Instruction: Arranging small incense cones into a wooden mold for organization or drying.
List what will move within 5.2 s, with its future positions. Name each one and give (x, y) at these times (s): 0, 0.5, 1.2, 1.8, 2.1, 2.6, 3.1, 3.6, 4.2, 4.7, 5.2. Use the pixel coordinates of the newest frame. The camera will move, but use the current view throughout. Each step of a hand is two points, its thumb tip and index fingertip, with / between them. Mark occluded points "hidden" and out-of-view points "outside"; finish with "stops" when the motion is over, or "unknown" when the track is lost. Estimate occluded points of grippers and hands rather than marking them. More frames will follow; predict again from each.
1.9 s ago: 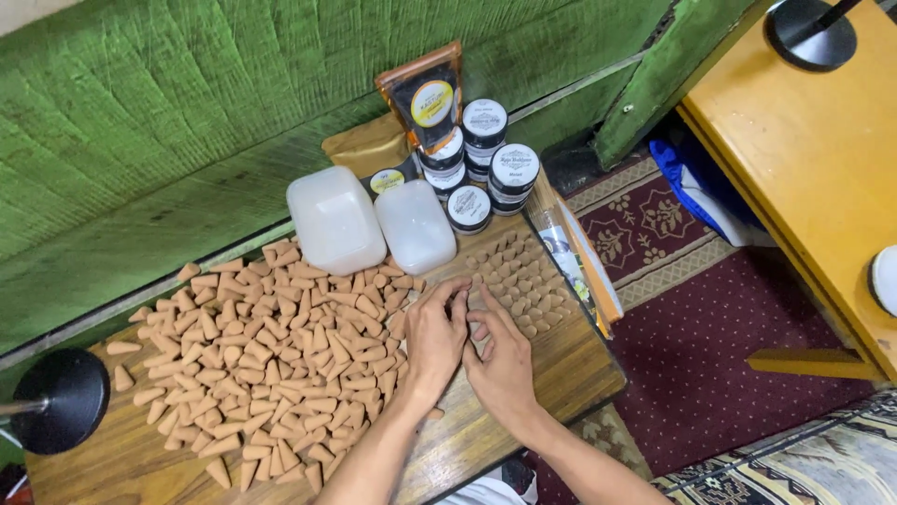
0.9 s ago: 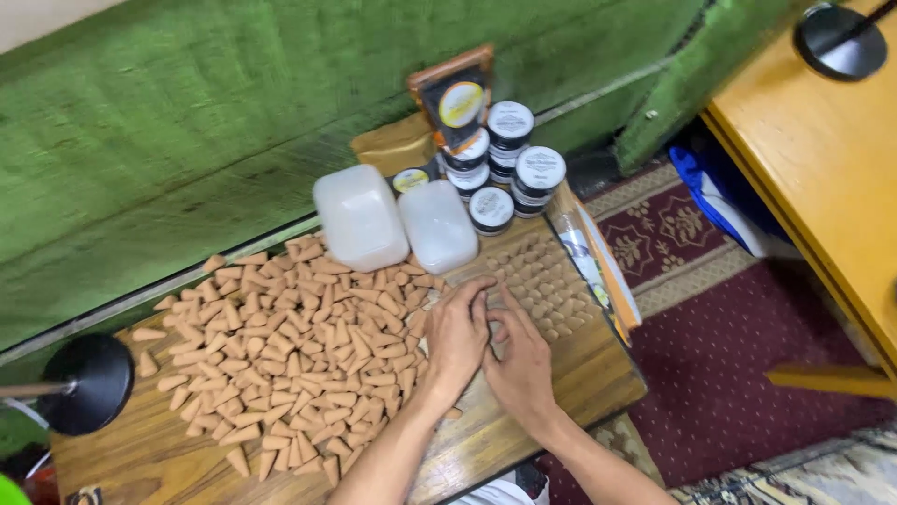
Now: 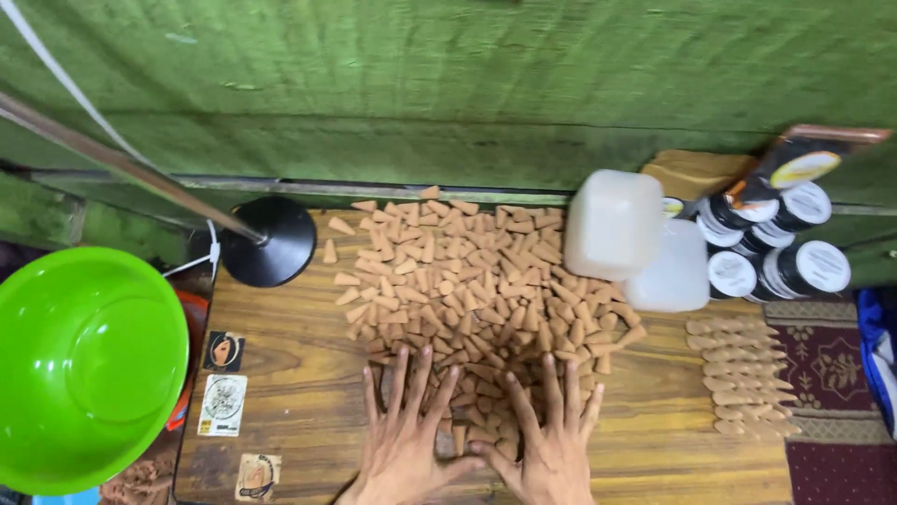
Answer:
small brown incense cone: hidden hidden hidden hidden hidden hidden (501, 241) (477, 254) (546, 356) (696, 401) (705, 378)
left hand: (485, 462)/(455, 365) (467, 424)/(423, 333) (477, 297)/(458, 257) (484, 292)/(471, 260) (470, 279)/(456, 261) (471, 277)/(458, 262) (468, 274)/(456, 255) (454, 265)/(451, 240) (534, 361)/(541, 353) (681, 397)/(697, 395) (684, 382)/(699, 369)
right hand: (474, 448)/(508, 374) (458, 395)/(493, 333) (470, 303)/(464, 264) (510, 237)/(517, 205) (514, 241)/(513, 225) (537, 257)/(516, 220) (500, 249)/(503, 244) (466, 260)/(468, 244) (539, 366)/(543, 344) (691, 435)/(702, 400) (681, 427)/(708, 382)

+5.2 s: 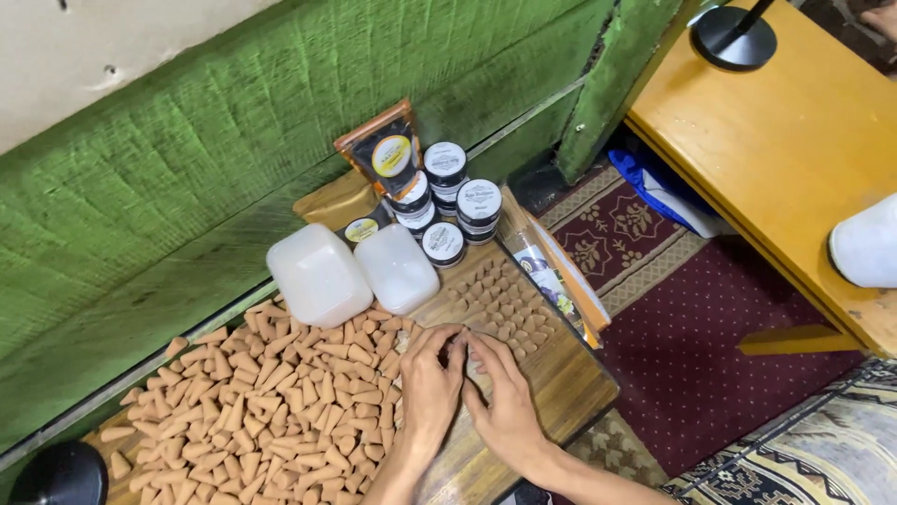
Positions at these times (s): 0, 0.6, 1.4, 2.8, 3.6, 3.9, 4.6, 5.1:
small brown incense cone: hidden hidden hidden hidden hidden hidden (233, 338) (176, 385)
left hand: (458, 344)/(463, 326) (461, 345)/(460, 327) (461, 345)/(459, 318) (268, 353)/(256, 326) (254, 359)/(249, 326) (242, 350)/(239, 328) (252, 353)/(243, 325) (167, 394)/(155, 362)
right hand: (470, 384)/(465, 335) (471, 379)/(467, 337) (467, 376)/(463, 336) (299, 346)/(265, 325) (274, 338)/(271, 324) (281, 344)/(272, 335) (241, 344)/(239, 343) (191, 392)/(195, 368)

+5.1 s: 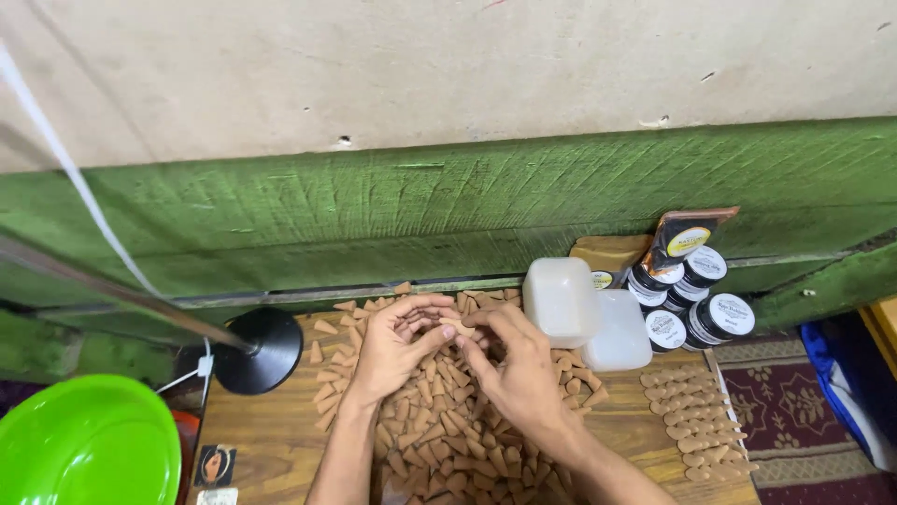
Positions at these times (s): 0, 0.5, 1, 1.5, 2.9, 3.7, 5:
small brown incense cone: (457, 328) (456, 428) (577, 491) (677, 466) (666, 433) (666, 428) hidden
left hand: (456, 333)/(455, 303) (462, 440)/(457, 411) (580, 492)/(579, 476) (669, 472)/(673, 458) (652, 454)/(660, 441) (648, 455)/(662, 435) (644, 470)/(655, 444)
right hand: (465, 340)/(466, 323) (459, 448)/(457, 426) (584, 503)/(579, 479) outside/(681, 469) (646, 479)/(661, 442) (643, 480)/(660, 442) (636, 488)/(646, 445)

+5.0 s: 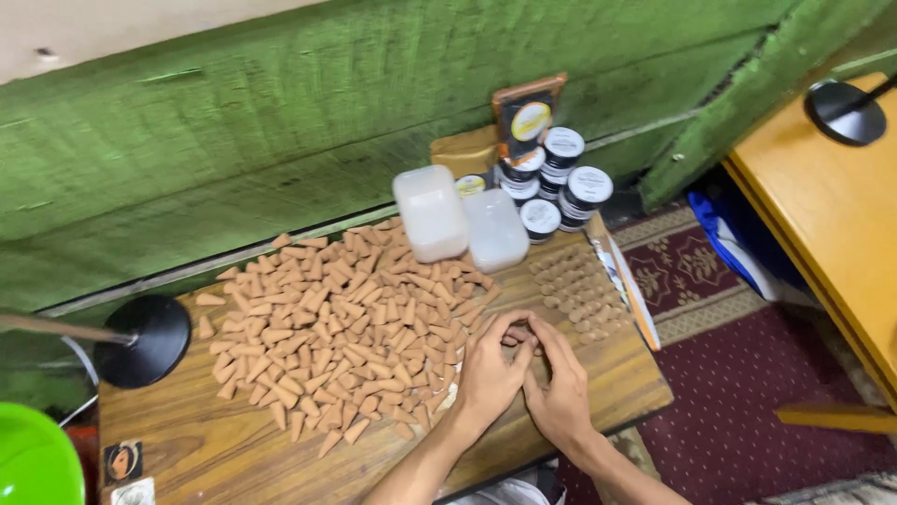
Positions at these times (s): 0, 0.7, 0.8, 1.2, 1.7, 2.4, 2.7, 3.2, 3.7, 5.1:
small brown incense cone: hidden hidden hidden hidden hidden (344, 227) (330, 222) (373, 267) (540, 334) (552, 338)
left hand: (526, 340)/(533, 315) (340, 250)/(337, 235) (332, 239)/(331, 228) (345, 243)/(340, 232) (345, 239)/(341, 226) (334, 231)/(338, 227) (316, 220)/(323, 218) (369, 283)/(373, 260) (530, 341)/(541, 327) (553, 343)/(558, 325)
right hand: (528, 359)/(529, 320) (348, 269)/(337, 236) (346, 258)/(336, 220) (345, 234)/(343, 209) (354, 244)/(348, 218) (349, 234)/(343, 222) (324, 227)/(327, 223) (368, 274)/(371, 253) (546, 342)/(543, 326) (557, 359)/(556, 332)

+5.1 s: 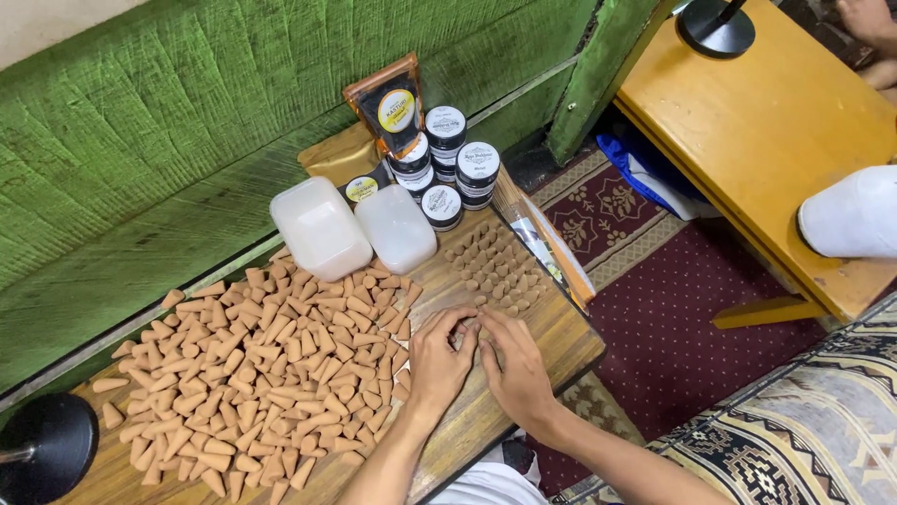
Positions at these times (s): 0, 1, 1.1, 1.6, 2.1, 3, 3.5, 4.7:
left hand: (476, 328)/(477, 308) (458, 338)/(469, 312) (443, 349)/(445, 325) (244, 292)/(252, 277) (248, 273)/(254, 275) (235, 279)/(245, 272) (227, 291)/(249, 293) (309, 386)/(304, 372)
right hand: (484, 343)/(477, 315) (474, 348)/(460, 327) (454, 354)/(444, 335) (245, 318)/(226, 289) (273, 284)/(255, 251) (265, 272)/(270, 264) (274, 272)/(270, 265) (301, 387)/(290, 379)

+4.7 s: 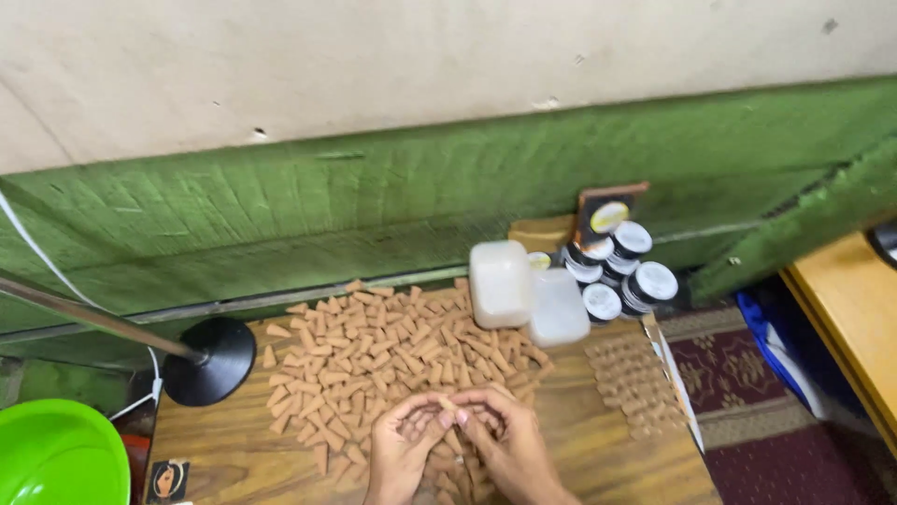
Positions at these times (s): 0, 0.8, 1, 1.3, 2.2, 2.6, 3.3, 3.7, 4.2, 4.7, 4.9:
small brown incense cone: (448, 407) (604, 447) (609, 445) (621, 439) (615, 440) (620, 429) (634, 422) stops
left hand: (450, 415)/(446, 400) (597, 450)/(600, 440) (598, 451)/(604, 439) (607, 445)/(613, 433) (598, 445)/(606, 436) (594, 447)/(608, 433) (608, 444)/(618, 421) stops
right hand: (458, 415)/(449, 403) (601, 476)/(598, 445) (607, 479)/(606, 445) (614, 475)/(617, 439) (608, 472)/(607, 455) (609, 468)/(606, 446) (606, 470)/(606, 441) (606, 468)/(604, 443) (601, 468)/(600, 445) stops

